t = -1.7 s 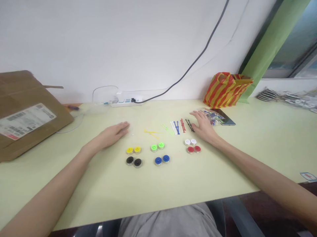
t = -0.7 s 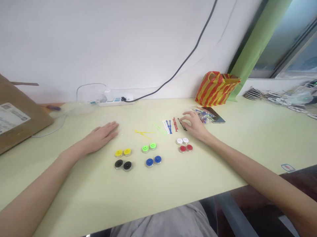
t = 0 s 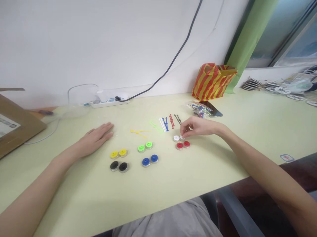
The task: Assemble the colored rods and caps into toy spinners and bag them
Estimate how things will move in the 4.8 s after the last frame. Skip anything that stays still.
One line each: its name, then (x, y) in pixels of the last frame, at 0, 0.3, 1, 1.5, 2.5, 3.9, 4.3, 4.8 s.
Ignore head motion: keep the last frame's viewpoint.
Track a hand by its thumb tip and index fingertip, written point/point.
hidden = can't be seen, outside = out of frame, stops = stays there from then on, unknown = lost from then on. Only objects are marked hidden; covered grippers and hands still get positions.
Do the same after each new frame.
white round cap: (183, 137) (187, 136) (187, 136) (152, 129) (124, 131) (126, 132) (124, 130) (125, 133)
white plastic rod: (162, 124) (162, 124) (162, 124) (162, 125) (162, 126) (126, 129) (123, 129) (126, 134)
left hand: (112, 134)/(113, 124) (112, 134)/(113, 125) (111, 135)/(114, 125) (130, 134)/(131, 120) (126, 134)/(126, 132) (127, 134)/(127, 132) (126, 133)/(127, 132) (127, 134)/(128, 135)
right hand: (183, 139)/(184, 138) (186, 137)/(189, 135) (189, 139)/(190, 138) (150, 129)/(153, 128) (163, 124)/(161, 123) (123, 129)/(122, 130) (122, 133)/(122, 129) (124, 133)/(126, 131)

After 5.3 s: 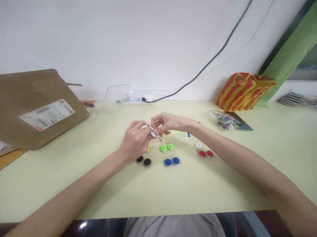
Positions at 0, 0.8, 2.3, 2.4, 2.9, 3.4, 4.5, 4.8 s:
white round cap: (154, 134) (174, 118) hidden hidden hidden hidden hidden hidden
white plastic rod: (156, 133) (176, 118) hidden hidden (172, 116) stops
green round cap: (171, 147) (171, 147) (154, 130) (154, 131) (155, 131) (156, 133) (155, 131) (178, 134)
green plastic rod: (179, 129) (179, 129) (179, 129) (179, 129) (176, 128) (176, 126) (159, 130) (168, 127)
left hand: (150, 133)/(155, 137) (149, 127)/(152, 126) (156, 132)/(152, 133) (156, 134)/(151, 137) (156, 134)/(155, 137) (156, 135)/(151, 141) (154, 133)/(154, 138) (154, 133)/(152, 140)
right hand: (154, 136)/(158, 132) (173, 117)/(173, 117) (157, 128)/(157, 127) (164, 129)/(164, 128) (178, 127)/(177, 126) (178, 127)/(176, 125) (162, 131)/(161, 132) (171, 127)/(169, 128)

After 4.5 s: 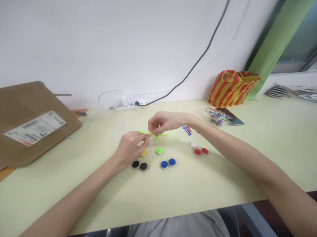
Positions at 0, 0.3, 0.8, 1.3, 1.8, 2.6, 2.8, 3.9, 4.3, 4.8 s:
green round cap: (150, 135) (172, 135) (172, 135) (172, 135) (172, 135) (172, 135) (172, 135) (172, 135) (167, 124) (166, 120)
green plastic rod: (151, 134) (161, 129) (170, 134) (172, 134) (173, 134) (172, 133) (172, 133) (171, 135) (166, 124) (167, 118)
left hand: (148, 137)/(148, 142) (148, 137)/(147, 143) (149, 139)/(148, 144) (150, 139)/(148, 144) (150, 139)/(148, 144) (150, 139)/(149, 144) (150, 139)/(148, 145) (150, 139)/(148, 145) (152, 139)/(156, 138) (151, 139)/(156, 139)
right hand: (155, 134)/(154, 135) (164, 129)/(163, 130) (174, 135)/(172, 134) (174, 136)/(172, 134) (175, 137)/(173, 134) (174, 135)/(172, 134) (173, 136)/(171, 133) (173, 138)/(173, 136) (169, 125)/(168, 125) (165, 118)/(164, 119)

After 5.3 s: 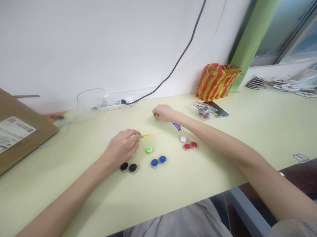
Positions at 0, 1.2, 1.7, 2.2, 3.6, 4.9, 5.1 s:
left hand: (138, 140)/(143, 140) (127, 143)/(136, 142) (132, 142)/(135, 145) (133, 140)/(137, 143) (134, 144)/(145, 138) (136, 150)/(135, 153) (136, 151)/(135, 152)
right hand: (158, 117)/(156, 118) (178, 123)/(172, 126) (177, 127)/(173, 133) (180, 123)/(176, 129) (183, 128)/(178, 133) (153, 130)/(151, 129) (143, 132)/(144, 132)

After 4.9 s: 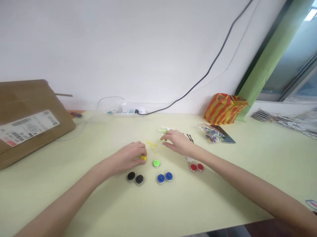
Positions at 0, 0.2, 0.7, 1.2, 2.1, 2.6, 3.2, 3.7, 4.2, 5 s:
yellow round cap: (144, 158) (143, 158) (144, 147) (152, 140) (145, 145) (142, 139) (143, 142) (147, 144) (147, 147) (145, 138)
yellow plastic rod: (156, 144) (155, 145) (154, 147) (155, 144) (154, 134) (144, 137) (142, 140) (146, 143) (147, 147) (146, 136)
left hand: (146, 160)/(144, 163) (145, 161)/(144, 162) (146, 147)/(144, 148) (152, 142)/(153, 138) (148, 149)/(144, 146) (147, 141)/(139, 144) (147, 145)/(142, 148) (148, 149)/(146, 152) (148, 151)/(149, 153) (147, 144)/(143, 141)
right hand: (163, 143)/(161, 142) (153, 144)/(153, 144) (161, 144)/(159, 146) (161, 143)/(158, 143) (159, 135)/(158, 137) (144, 141)/(146, 139) (143, 143)/(146, 141) (148, 148)/(152, 144) (149, 154)/(152, 148) (147, 140)/(151, 140)

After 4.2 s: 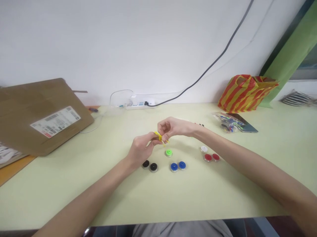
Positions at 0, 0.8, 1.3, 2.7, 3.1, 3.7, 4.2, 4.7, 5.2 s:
yellow round cap: (159, 136) (156, 127) (177, 114) (177, 123) (177, 123) (177, 123) (177, 123) (177, 123) hidden
yellow plastic rod: (158, 136) (158, 125) (179, 114) (178, 122) (178, 122) (178, 122) (178, 122) (178, 122) hidden
blue round cap: (174, 167) (174, 167) (174, 167) (174, 167) (174, 167) (174, 167) (174, 164) (174, 163) (174, 149)
blue plastic rod: hidden hidden (196, 131) (196, 131) (196, 131) (196, 131) (195, 131) (200, 129) (189, 139)
left hand: (160, 140)/(160, 142) (158, 133)/(154, 131) (154, 132)/(159, 122) (145, 129)/(152, 122) (146, 130)/(153, 122) (159, 143)/(165, 146) (175, 164)/(179, 165) (175, 162)/(180, 165) (176, 148)/(180, 150)
right hand: (161, 142)/(163, 137) (158, 130)/(162, 129) (178, 117)/(176, 116) (195, 132)/(193, 131) (198, 129)/(193, 128) (198, 132)/(195, 130) (196, 131)/(192, 130) (198, 127)/(195, 126) (188, 138)/(185, 137)

